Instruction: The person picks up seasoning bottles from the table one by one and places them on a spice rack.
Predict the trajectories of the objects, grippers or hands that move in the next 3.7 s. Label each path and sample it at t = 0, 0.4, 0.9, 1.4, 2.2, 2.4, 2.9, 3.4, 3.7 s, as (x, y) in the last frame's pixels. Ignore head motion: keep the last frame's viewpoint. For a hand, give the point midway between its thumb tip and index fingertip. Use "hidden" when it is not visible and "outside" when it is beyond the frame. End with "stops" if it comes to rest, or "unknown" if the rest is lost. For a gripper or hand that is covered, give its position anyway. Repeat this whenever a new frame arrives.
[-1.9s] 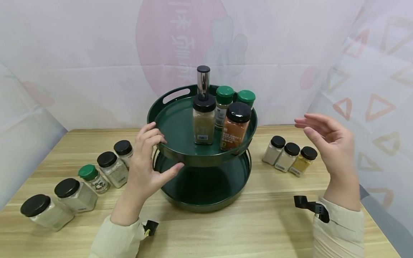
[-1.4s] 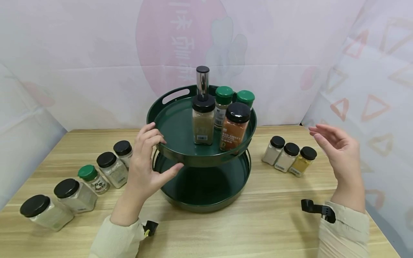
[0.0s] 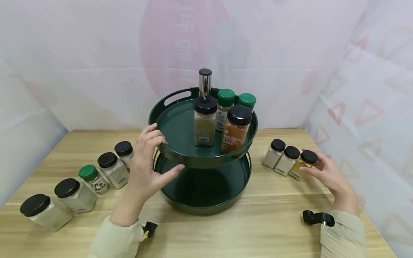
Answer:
yellow spice jar with black lid: (303, 164) (303, 164) (303, 165) (303, 164) (311, 157) (314, 155) (316, 151) (304, 149) (292, 152)
right hand: (294, 159) (292, 162) (293, 163) (293, 161) (300, 154) (302, 152) (304, 146) (292, 144) (281, 146)

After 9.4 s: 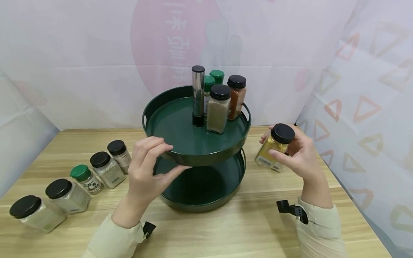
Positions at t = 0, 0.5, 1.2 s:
yellow spice jar with black lid: (275, 148) (282, 127) (261, 96)
right hand: (263, 139) (270, 119) (253, 88)

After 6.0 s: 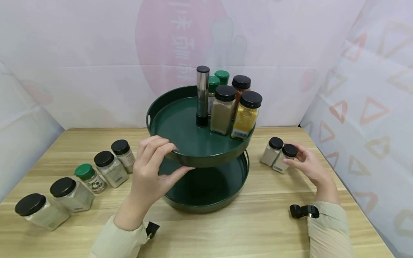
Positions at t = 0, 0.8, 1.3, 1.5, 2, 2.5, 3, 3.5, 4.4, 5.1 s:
off-white spice jar with black lid: (285, 158) (284, 159) (285, 159) (285, 159) (287, 159) (289, 156) (292, 153) (290, 151) (275, 154) (270, 137)
right hand: (278, 152) (275, 157) (276, 157) (277, 157) (279, 156) (280, 154) (282, 151) (279, 149) (263, 152) (256, 134)

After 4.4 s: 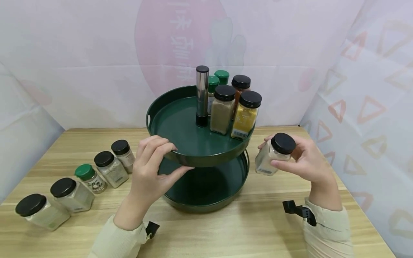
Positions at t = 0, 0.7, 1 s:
off-white spice jar with black lid: (274, 154) (270, 136) (258, 124)
right hand: (263, 151) (255, 133) (241, 122)

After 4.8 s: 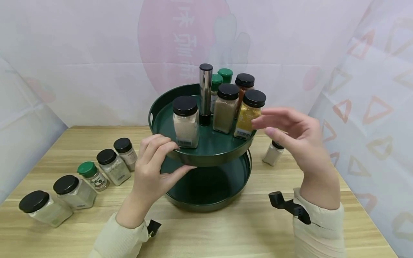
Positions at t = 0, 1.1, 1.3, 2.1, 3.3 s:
right hand: (258, 122) (283, 128) (282, 132) (269, 145) (267, 149)

